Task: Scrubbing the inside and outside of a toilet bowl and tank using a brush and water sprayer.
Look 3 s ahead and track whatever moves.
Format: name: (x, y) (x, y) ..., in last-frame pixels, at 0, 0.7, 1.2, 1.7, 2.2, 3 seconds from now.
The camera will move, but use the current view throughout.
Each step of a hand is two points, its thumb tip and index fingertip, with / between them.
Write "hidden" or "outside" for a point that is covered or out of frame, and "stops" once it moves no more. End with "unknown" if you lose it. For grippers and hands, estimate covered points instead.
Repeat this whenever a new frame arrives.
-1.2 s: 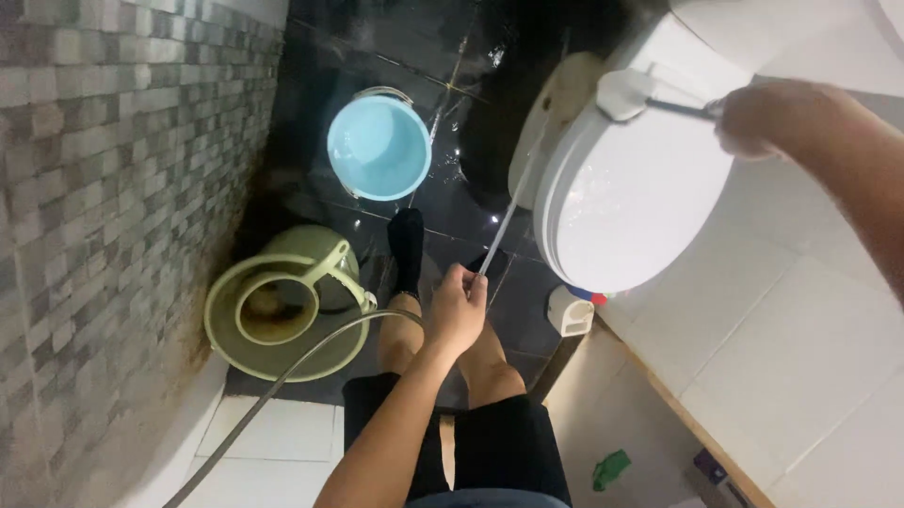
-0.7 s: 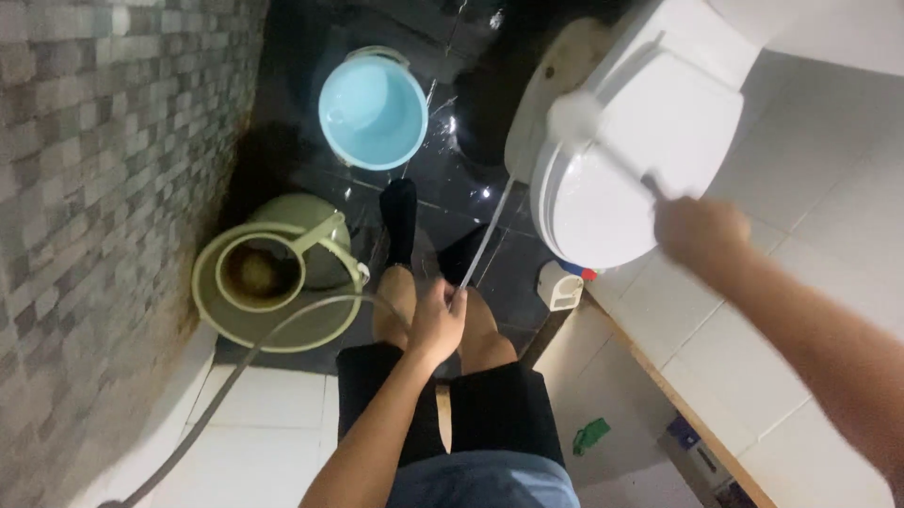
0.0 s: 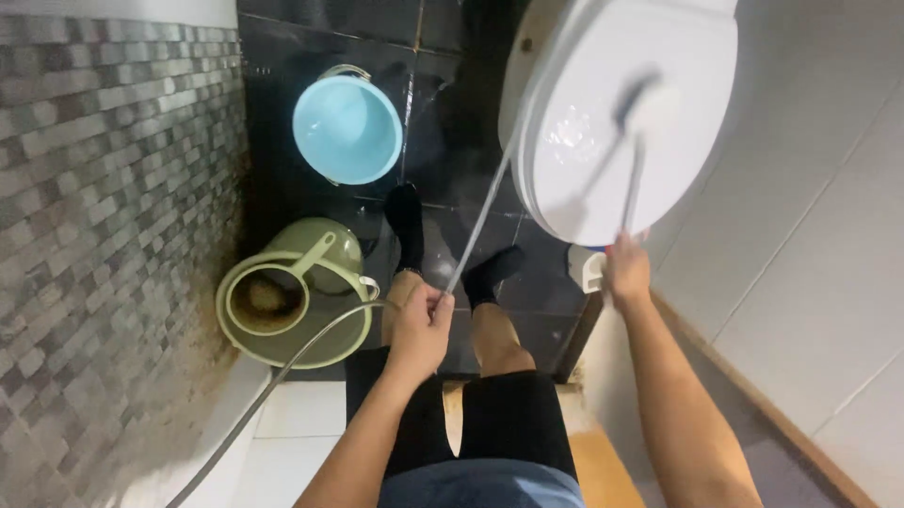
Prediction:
white long-handled toilet brush: (636, 169) (586, 242) (679, 199) (873, 214) outside (648, 262)
water sprayer with grey hose: (432, 306) (502, 315) (473, 314) (419, 308) (419, 307) (541, 297)
white toilet lid with seat: (633, 120) (633, 120) (622, 103) (727, 108) outside outside
left hand: (448, 297)/(441, 300) (515, 311)/(505, 314) (487, 310)/(479, 314) (433, 308)/(424, 308) (434, 304)/(427, 307) (550, 290)/(544, 296)
right hand: (624, 234)/(610, 262) (591, 296)/(589, 309) (638, 204)/(621, 201) (796, 208)/(775, 211) outside (620, 319)/(606, 317)

